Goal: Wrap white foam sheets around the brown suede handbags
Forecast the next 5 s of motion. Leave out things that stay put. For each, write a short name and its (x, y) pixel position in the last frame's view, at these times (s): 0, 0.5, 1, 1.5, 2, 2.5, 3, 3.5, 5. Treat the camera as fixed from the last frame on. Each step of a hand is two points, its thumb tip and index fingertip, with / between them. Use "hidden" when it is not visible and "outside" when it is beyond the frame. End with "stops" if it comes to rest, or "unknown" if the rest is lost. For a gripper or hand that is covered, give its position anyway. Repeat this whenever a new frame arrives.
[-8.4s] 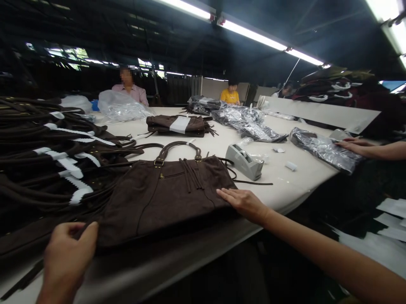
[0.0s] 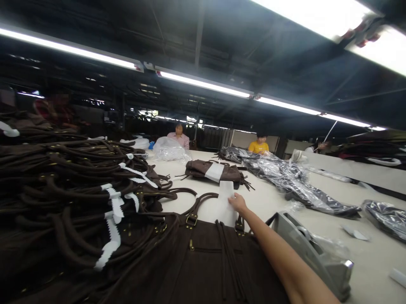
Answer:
white foam sheet: (226, 204) (214, 193) (217, 241) (217, 251) (221, 258) (222, 254) (222, 272) outside (215, 296)
right hand: (226, 199)/(226, 198) (215, 190)/(216, 191) (226, 255)/(222, 250) (219, 273)/(213, 268) (216, 294)/(215, 271) outside unknown

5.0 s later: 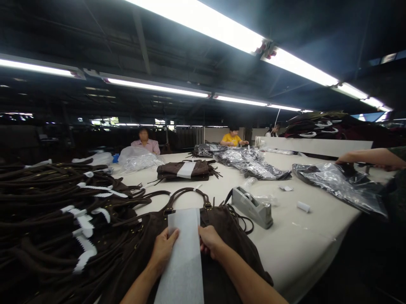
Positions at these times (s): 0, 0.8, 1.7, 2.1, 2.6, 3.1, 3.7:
white foam sheet: (183, 256) (193, 245) (191, 249) (188, 253) (192, 255) (191, 259) (191, 262)
left hand: (182, 229)/(179, 229) (194, 228)/(190, 235) (189, 215)/(190, 220) (188, 223)/(186, 226) (188, 219)/(189, 224) (187, 219)/(188, 224) (186, 221)/(185, 226)
right hand: (195, 226)/(196, 238) (204, 199)/(206, 205) (202, 249)/(203, 254) (200, 256)/(201, 260) (206, 240)/(206, 244) (199, 232)/(202, 238) (200, 231)/(203, 235)

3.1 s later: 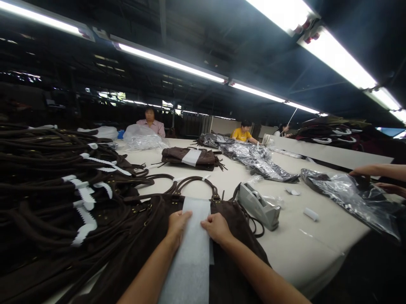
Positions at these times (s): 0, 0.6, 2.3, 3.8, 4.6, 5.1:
brown suede handbag: (193, 252) (193, 252) (197, 241) (230, 216) stops
white foam sheet: (192, 250) (191, 252) (198, 244) (200, 243) (197, 245) (198, 240)
left hand: (190, 208)/(191, 213) (188, 210)/(187, 215) (192, 212)/(190, 215) (195, 211)/(193, 215) (216, 238)/(213, 223) (218, 239)/(214, 222)
right hand: (202, 224)/(205, 231) (204, 224)/(206, 228) (215, 199)/(213, 196) (211, 211)/(214, 212) stops

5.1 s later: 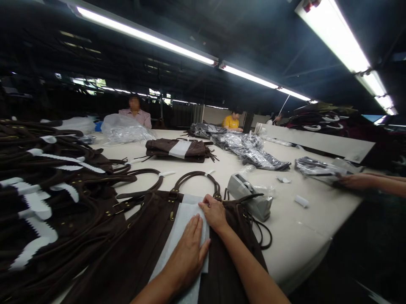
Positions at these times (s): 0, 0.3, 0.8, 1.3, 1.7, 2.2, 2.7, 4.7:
white foam sheet: (184, 241) (184, 229) (193, 219) (194, 221) (193, 221) (194, 221) (189, 248) (187, 252)
piece of clear tape: hidden hidden hidden (260, 191) (266, 191) (274, 208) (225, 212) (201, 218)
left hand: (207, 239)/(202, 219) (203, 242)/(203, 222) (193, 233)/(203, 227) (190, 232)/(201, 224) (191, 232)/(201, 224) (192, 232)/(201, 224) (191, 237)/(205, 226) (191, 240)/(204, 228)
right hand: (201, 205)/(203, 207) (200, 208)/(201, 209) (262, 186)/(263, 190) (265, 195)/(264, 196) (273, 194)/(275, 199) (277, 206)/(277, 211) (233, 209)/(232, 211) (202, 209)/(204, 211)

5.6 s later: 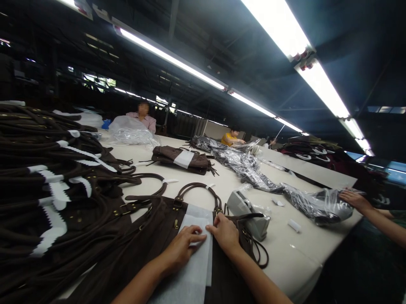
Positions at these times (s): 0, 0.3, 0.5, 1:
right hand: (209, 227)/(214, 225) (210, 226)/(210, 213) (209, 227)/(206, 222) (211, 223)/(210, 213)

